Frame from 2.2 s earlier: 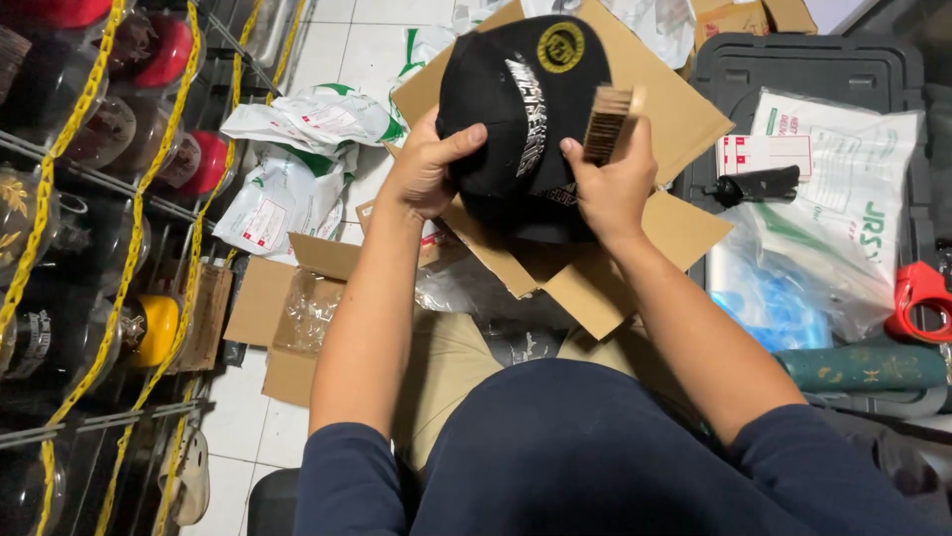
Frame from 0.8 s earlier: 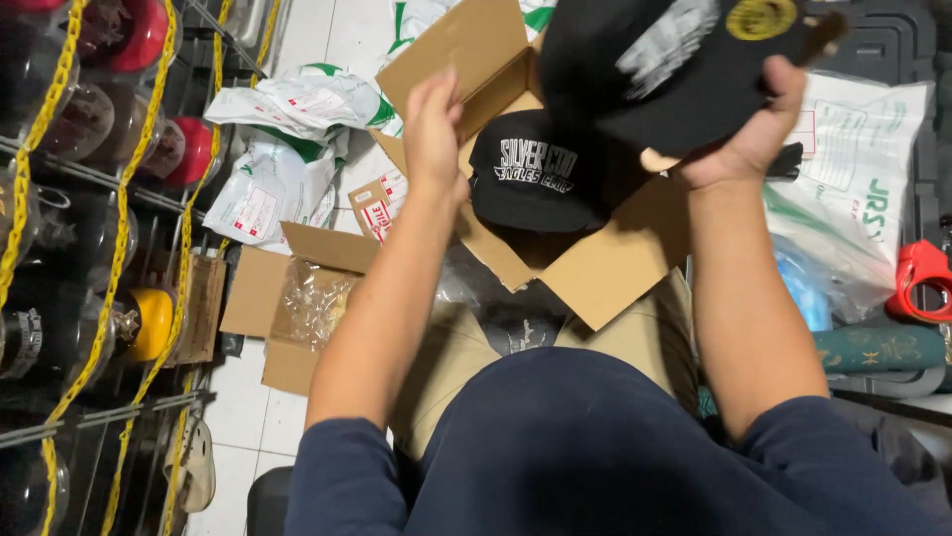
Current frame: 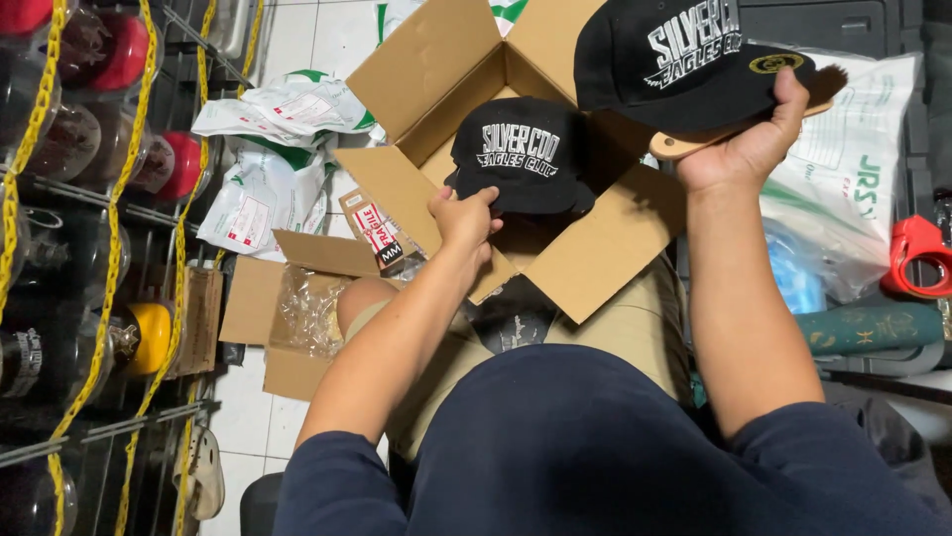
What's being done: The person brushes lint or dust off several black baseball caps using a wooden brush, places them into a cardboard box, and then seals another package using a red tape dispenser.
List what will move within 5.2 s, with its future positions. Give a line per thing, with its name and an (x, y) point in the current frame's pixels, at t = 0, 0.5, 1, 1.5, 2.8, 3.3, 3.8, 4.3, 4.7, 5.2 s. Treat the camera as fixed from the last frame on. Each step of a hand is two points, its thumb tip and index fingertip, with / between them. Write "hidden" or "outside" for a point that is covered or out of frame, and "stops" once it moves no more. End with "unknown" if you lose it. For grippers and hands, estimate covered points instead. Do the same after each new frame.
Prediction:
wooden brush: (744, 122) (767, 115) (662, 119) (645, 99) (512, 83) (488, 0) (444, 30) (517, 33) (537, 79) (417, 138)
black Silver CDO cap with gold brim sticker: (684, 60) (703, 51) (561, 73) (449, 82) stops
black Silver CDO cap with plain brim: (521, 155) (486, 134) (371, 100) (387, 98) (425, 82) (413, 84) (437, 100) (401, 76) (407, 82) (434, 50)
left hand: (490, 189)/(452, 192) (459, 195)/(448, 183) (373, 183)/(368, 148) (316, 134)/(348, 94) (345, 112)/(381, 66) (367, 146)/(394, 114) (410, 145)/(422, 97) (318, 130)/(345, 87) (326, 130)/(350, 92) (330, 125)/(398, 107)
right hand: (780, 71)/(761, 49) (811, 65)/(790, 34) (682, 69)/(655, 59) (670, 80)/(652, 98) (480, 91)/(471, 77) (486, 14)/outside (408, 47)/(376, 29) (525, 45)/(518, 5) (537, 81)/(521, 67) (394, 158)/(372, 121)

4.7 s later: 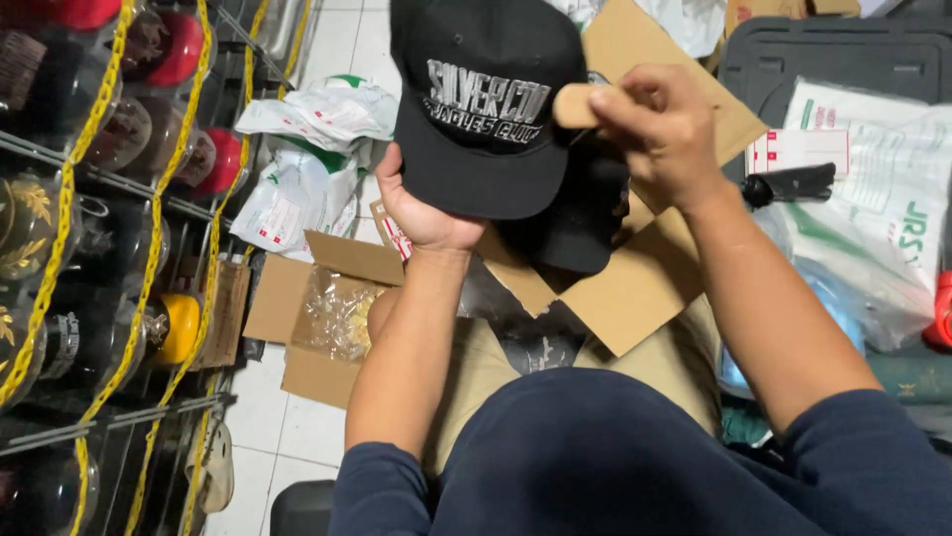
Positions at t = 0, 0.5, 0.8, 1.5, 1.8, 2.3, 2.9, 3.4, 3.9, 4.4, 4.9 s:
wooden brush: (610, 109) (493, 161) (615, 130) (688, 114) (709, 149) (613, 190) (644, 57) (584, 134) (616, 67) (576, 100) (651, 99)
black Silver CDO cap with plain brim: (485, 104) (517, 76) (470, 95) (551, 116) (534, 99) (461, 106) (507, 126) (509, 118) (538, 139) (537, 157) (550, 179)
left hand: (396, 144)/(424, 108) (403, 139)/(470, 127) (372, 147)/(407, 102) (490, 127)/(462, 60) (416, 107)/(400, 132) (387, 100)/(448, 63) (444, 128)/(520, 93) (493, 119)/(539, 106) (521, 147)/(511, 119) (554, 196)/(556, 160) (452, 158)/(488, 133)
right hand: (609, 110)/(596, 96) (468, 178)/(452, 142) (608, 143)/(606, 116) (618, 126)/(649, 128) (639, 138)/(706, 130) (589, 247)/(607, 151) (601, 64)/(622, 38) (554, 156)/(557, 110) (601, 56)/(605, 44) (541, 119)/(544, 72) (635, 97)/(616, 95)

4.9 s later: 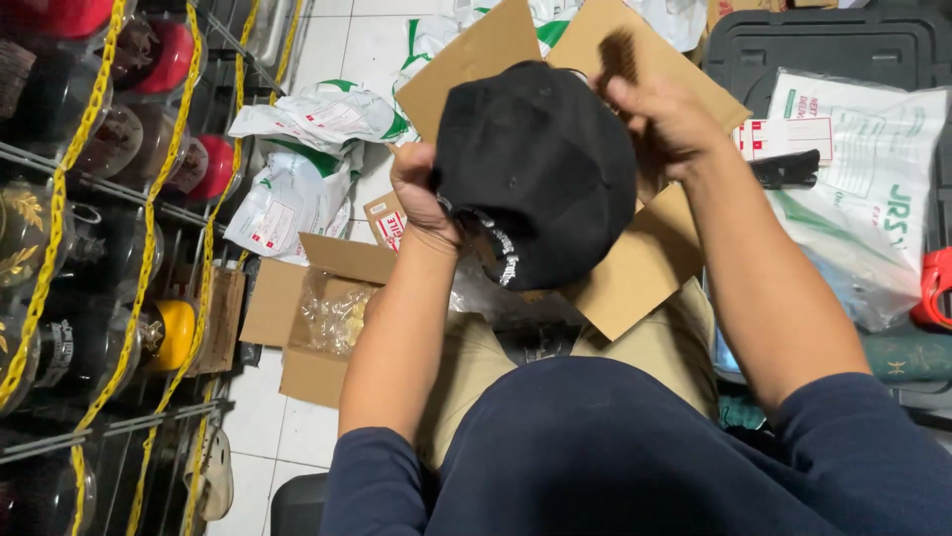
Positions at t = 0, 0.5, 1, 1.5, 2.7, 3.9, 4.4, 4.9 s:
wooden brush: (628, 89) (708, 89) (717, 69) (768, 51) (661, 117) (581, 243) (918, 62) (809, 85)
black Silver CDO cap with plain brim: (533, 171) (563, 154) (564, 95) (610, 73) (535, 102) (503, 74) (527, 116) hidden
black Eagles cap with yellow embroidery and blue underbrim: (559, 237) (559, 237) (559, 237) (559, 237) (559, 237) (559, 237) (717, 62) (600, 78)
left hand: (435, 154)/(470, 127) (421, 91)/(419, 104) (501, 99)/(516, 66) (502, 22)/(510, 10) (492, 180)/(505, 202) (492, 113)/(480, 97) (555, 194)/(537, 148) (456, 67)/(421, 49)
right hand: (612, 88)/(594, 87) (653, 124)/(637, 102) (644, 75)/(676, 61) (696, 69)/(717, 33) (611, 124)/(652, 96) (570, 223)/(565, 223) (819, 40)/(894, 28) (704, 82)/(762, 71)

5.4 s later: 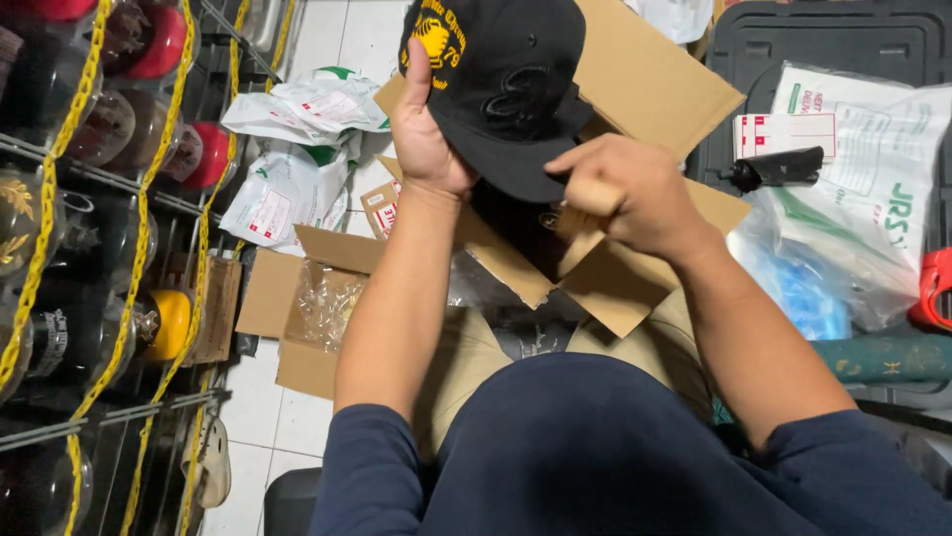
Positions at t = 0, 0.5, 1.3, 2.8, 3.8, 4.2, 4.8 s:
wooden brush: (591, 213) (544, 114) (645, 76) (632, 51) (613, 65) (630, 56) (556, 85)
black Eagles cap with yellow embroidery and blue underbrim: (498, 86) (523, 78) (520, 105) (496, 115) (503, 112) (494, 107) (465, 119)
left hand: (415, 44)/(475, 14) (435, 72)/(537, 83) (406, 71)/(488, 37) (361, 76)/(449, 29) (466, 115)/(502, 88) (399, 102)/(456, 65) (380, 116)/(440, 69)
right hand: (573, 196)/(579, 200) (525, 115)/(529, 90) (662, 59)/(666, 54) (645, 38)/(651, 29) (619, 54)/(631, 50) (642, 32)/(646, 49) (572, 93)/(572, 103)

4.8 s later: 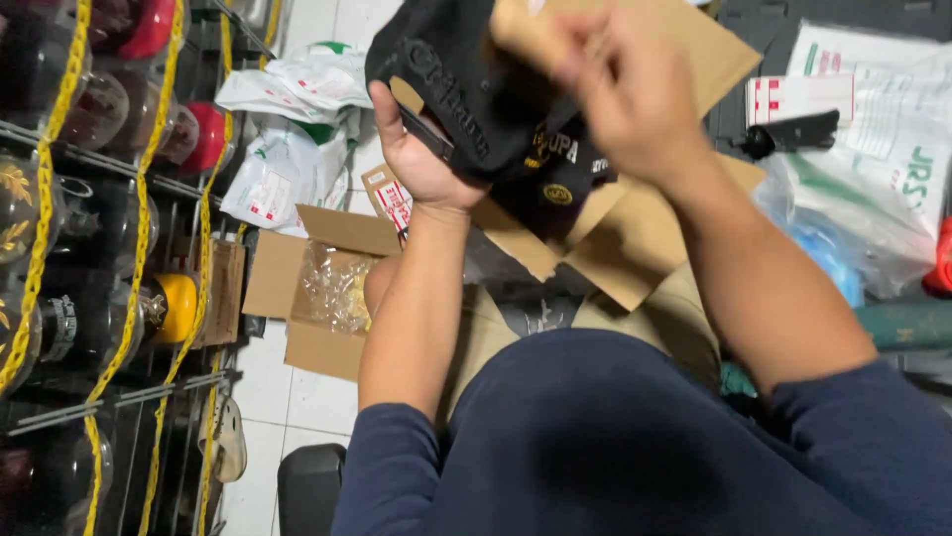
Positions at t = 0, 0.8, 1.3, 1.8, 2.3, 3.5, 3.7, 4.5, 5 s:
wooden brush: (558, 48) (507, 205) (504, 217) (608, 145) (662, 97) (712, 83) (715, 84) (547, 113) (589, 72)
black Eagles cap with yellow embroidery and blue underbrim: (461, 82) (441, 73) (448, 65) (487, 96) (529, 129) (547, 95) (555, 51) (467, 65) (485, 76)
left hand: (375, 87)/(436, 35) (355, 85)/(442, 21) (353, 87)/(423, 27) (350, 79)/(408, 23) (490, 132)/(486, 97) (464, 52)/(464, 23) (419, 79)/(457, 42) (392, 81)/(463, 52) (398, 88)/(450, 65)
right hand: (575, 56)/(575, 66) (493, 229)/(492, 184) (515, 234)/(496, 193) (585, 117)/(557, 110) (596, 112)/(603, 90) (634, 87)/(657, 70) (653, 59)/(657, 65) (537, 118)/(525, 106) (576, 99)/(575, 50)

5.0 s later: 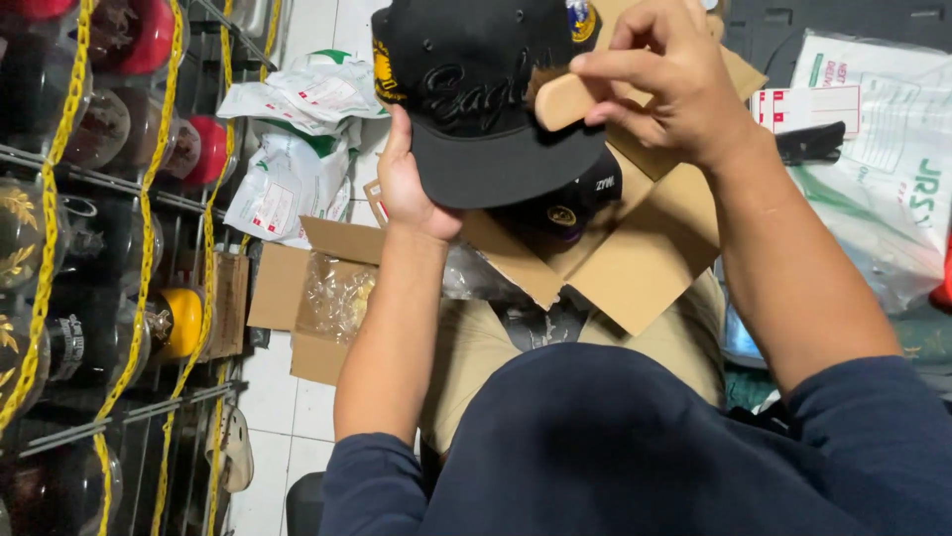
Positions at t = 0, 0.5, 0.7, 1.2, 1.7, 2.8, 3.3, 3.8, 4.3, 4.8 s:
wooden brush: (595, 89) (531, 127) (507, 110) (639, 108) (509, 127) (542, 145) (629, 199) (711, 111) (666, 53) (668, 32)
black Eagles cap with yellow embroidery and blue underbrim: (488, 92) (501, 75) (507, 42) (481, 87) (510, 66) (522, 81) (542, 66) (572, 84) (512, 93) (519, 81)
left hand: (399, 105)/(452, 82) (428, 107)/(508, 85) (440, 129)/(486, 102) (397, 115)/(446, 80) (484, 151)/(497, 129) (400, 151)/(459, 80) (535, 107)/(435, 55) (592, 178)/(522, 68) (535, 173)/(543, 155) (544, 177)/(550, 169)
right hand: (582, 116)/(581, 68) (507, 143)/(502, 101) (456, 127)/(479, 95) (632, 107)/(638, 100) (494, 135)/(498, 112) (521, 160)/(527, 129) (579, 231)/(623, 125) (631, 117)/(649, 104) (662, 74)/(685, 43) (635, 44)/(652, 20)

